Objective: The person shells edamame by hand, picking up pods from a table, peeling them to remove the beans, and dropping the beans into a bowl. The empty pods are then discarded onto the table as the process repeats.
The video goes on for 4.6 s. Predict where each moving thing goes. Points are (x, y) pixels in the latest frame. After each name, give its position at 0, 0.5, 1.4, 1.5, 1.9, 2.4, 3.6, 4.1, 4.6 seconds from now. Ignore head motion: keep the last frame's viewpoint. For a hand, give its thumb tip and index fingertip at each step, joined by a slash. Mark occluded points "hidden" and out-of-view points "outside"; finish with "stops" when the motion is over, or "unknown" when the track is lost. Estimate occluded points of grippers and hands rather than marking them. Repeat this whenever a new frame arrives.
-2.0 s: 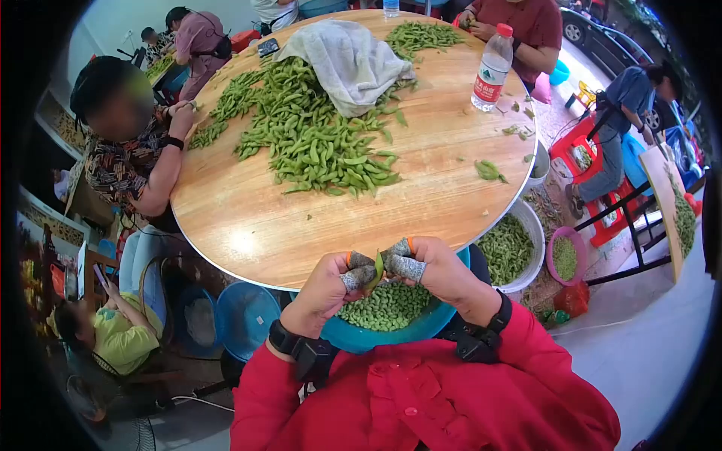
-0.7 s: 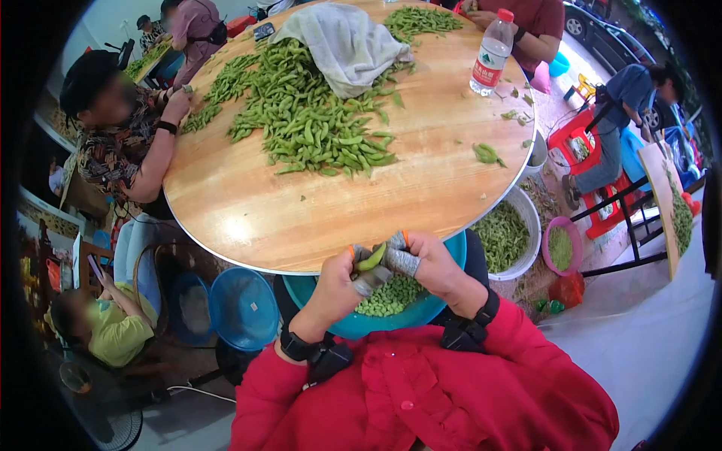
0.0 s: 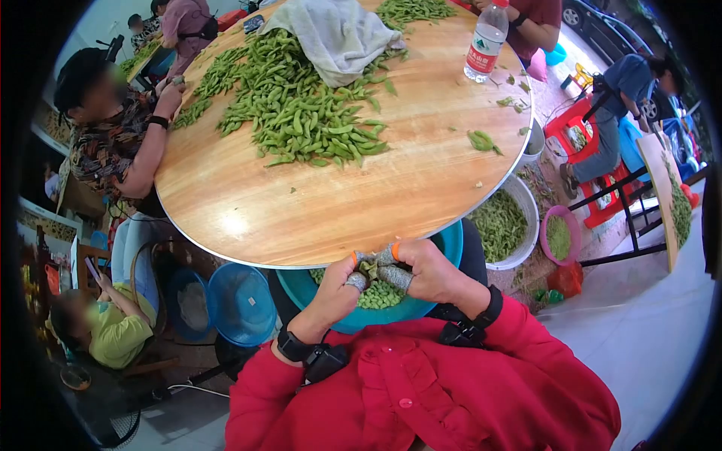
green edamame pod: hidden hidden (397, 292) (399, 292) (392, 264) (391, 260) (389, 255) (378, 261) (375, 259)
left hand: (363, 277)/(380, 266) (375, 253)/(374, 245) (401, 299)/(403, 289) (400, 299)/(404, 285) (390, 275)/(384, 260) (387, 266)/(387, 260) (384, 267)/(381, 253) (377, 264)/(378, 262) (374, 273)/(382, 261)
right hand: (389, 273)/(383, 267) (511, 241)/(512, 230) (425, 291)/(407, 283) (428, 287)/(412, 279) (405, 269)/(395, 259) (401, 262)/(395, 262) (396, 258)/(392, 255) (394, 271)/(391, 261) (396, 276)/(394, 270)

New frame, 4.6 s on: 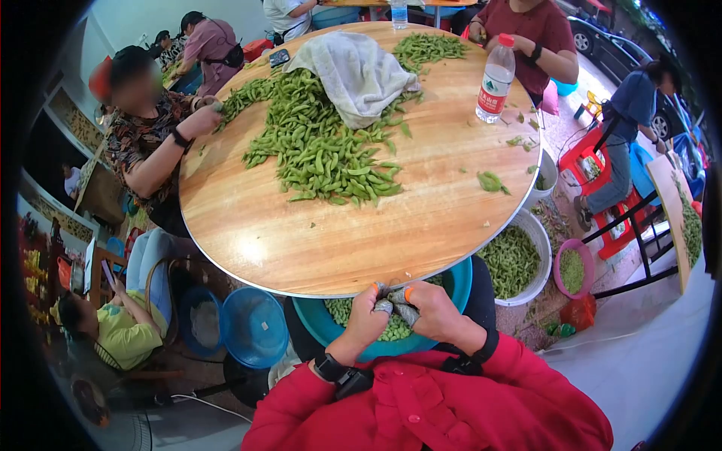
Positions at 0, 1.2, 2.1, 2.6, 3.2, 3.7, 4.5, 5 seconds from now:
green edamame pod: (386, 292) (515, 234) hidden hidden hidden hidden hidden hidden
bunch of green edamame pods: (360, 184) (360, 184) (348, 202) (348, 209) stops
green edamame pod: hidden hidden hidden hidden (281, 186) (383, 280) (392, 284) (396, 286)
left hand: (384, 305)/(392, 294) (392, 321)/(406, 306) (315, 179)/(320, 169) (284, 200)/(283, 189) (283, 188)/(288, 179) (386, 293)/(389, 279) (396, 301)/(388, 293) (390, 304)/(384, 292)
right hand: (404, 309)/(402, 302) (522, 258)/(522, 250) (373, 188)/(364, 182) (461, 240)/(461, 236) (422, 272)/(416, 255) (400, 286)/(393, 275) (410, 281)/(402, 279) (408, 283)/(404, 289)

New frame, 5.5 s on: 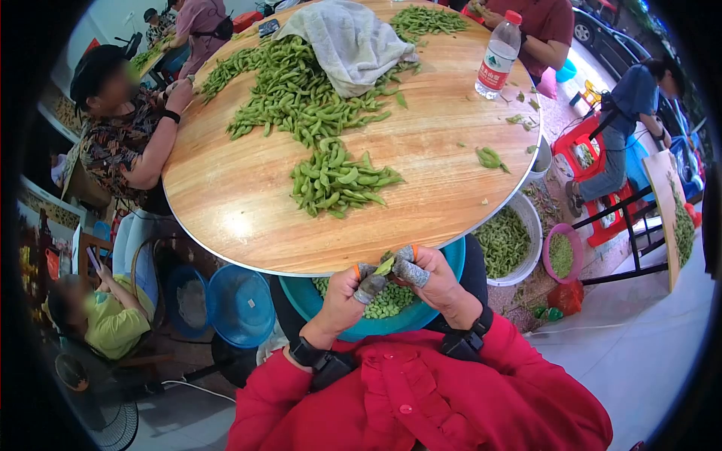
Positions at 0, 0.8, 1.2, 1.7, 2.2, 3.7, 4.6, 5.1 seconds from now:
green edamame pod: (385, 266) (382, 269) (410, 290) (432, 229) (444, 214) (537, 196) (512, 197) hidden
green edamame pod: hidden hidden hidden (384, 258) (405, 267) hidden hidden hidden
left hand: (382, 281)/(383, 277) (381, 282)/(382, 278) (367, 262)/(383, 254) (380, 266)/(386, 271) (397, 270)/(397, 279) (332, 167)/(328, 165) (377, 254)/(378, 249) (371, 253)/(372, 252)
right hand: (400, 265)/(391, 270) (398, 286)/(394, 277) (421, 276)/(410, 277) (444, 230)/(440, 223) (414, 274)/(410, 276) (536, 201)/(533, 196) (516, 199)/(515, 193) (508, 211)/(502, 200)

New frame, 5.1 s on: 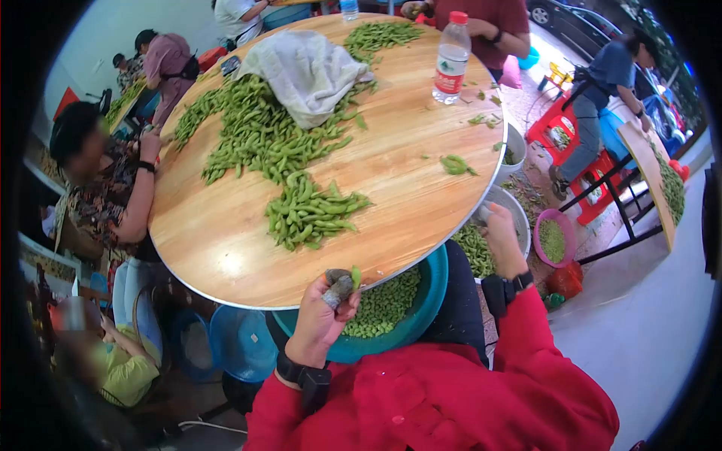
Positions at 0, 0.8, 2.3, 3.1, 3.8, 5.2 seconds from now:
green edamame pod: (355, 277) (372, 279) (361, 291) (364, 288) hidden hidden
left hand: (345, 280)/(346, 278) (368, 287)/(365, 283) (348, 282)/(360, 288) (353, 300)/(348, 290) (323, 260)/(327, 246) (319, 233)/(316, 226)
right hand: (482, 213)/(475, 203) (382, 282)/(376, 285) (372, 287)/(368, 286) (377, 290)/(374, 287) (492, 245)/(495, 242) (398, 265)/(391, 250)

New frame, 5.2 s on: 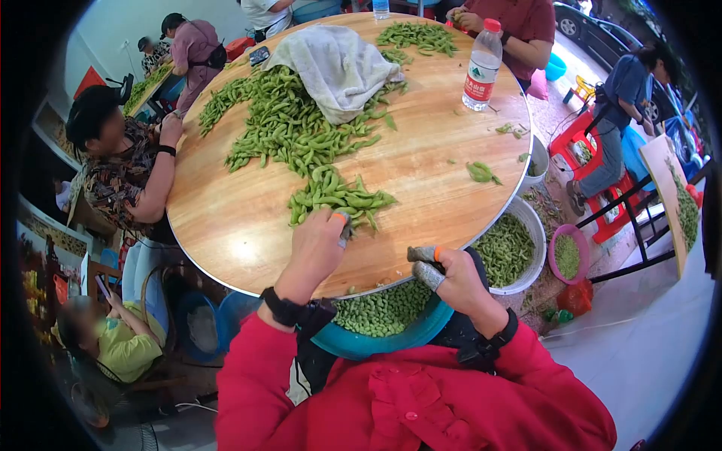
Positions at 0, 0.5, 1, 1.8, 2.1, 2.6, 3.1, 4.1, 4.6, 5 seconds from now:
green edamame pod: hidden (382, 266) (387, 274) (382, 288) (379, 300) (371, 294) hidden hidden hidden hidden
left hand: (342, 228)/(339, 221) (378, 280)/(376, 268) (377, 291)/(374, 278) (387, 297)/(383, 293) (374, 297)/(378, 300) (375, 300)/(381, 290) (360, 235)/(360, 225) (373, 254)/(371, 251) (374, 260)/(372, 253) (349, 228)/(346, 218)
right hand: (419, 267)/(413, 252) (387, 268)/(377, 262) (398, 273)/(395, 281) (389, 288)/(387, 284) (394, 293)/(387, 294) (394, 303)/(392, 294) (511, 262)/(515, 256) (389, 257)/(384, 252) (390, 253)/(388, 260) (394, 243)/(389, 248)

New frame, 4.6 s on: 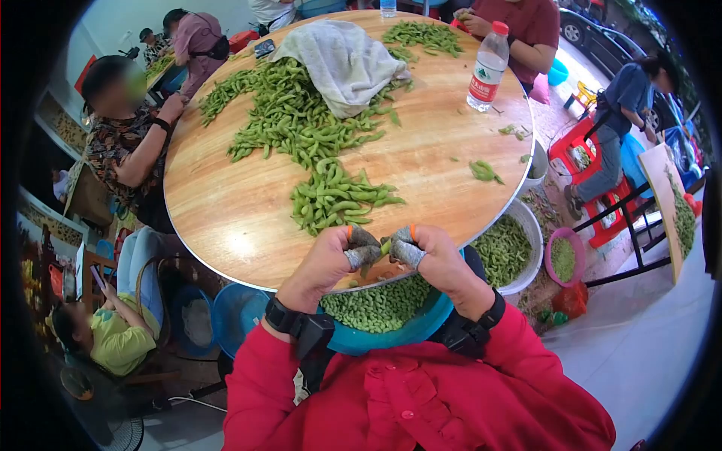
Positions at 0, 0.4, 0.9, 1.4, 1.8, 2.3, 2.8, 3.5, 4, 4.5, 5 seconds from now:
green edamame pod: (385, 247) (383, 240) (390, 247) (389, 291) (383, 297) (386, 306) (382, 320) (390, 308) (388, 309) (466, 271) hidden
left hand: (379, 253)/(377, 246) (354, 221)/(351, 210) (395, 261)/(385, 259) (393, 298)/(395, 290) (385, 309)/(394, 292) (379, 320)/(378, 310) (377, 334)/(383, 337) (383, 313)/(385, 311) (375, 312)/(380, 308) (376, 315)/(380, 305) (398, 329)/(390, 302)
right hand: (396, 246)/(393, 253) (399, 237)/(394, 242) (401, 247)/(397, 250) (406, 298)/(403, 290) (395, 298)/(397, 297) (389, 316)/(383, 313) (387, 326)/(381, 324) (397, 312)/(400, 311) (391, 313)/(390, 312) (471, 280)/(475, 271) (397, 314)/(393, 302)

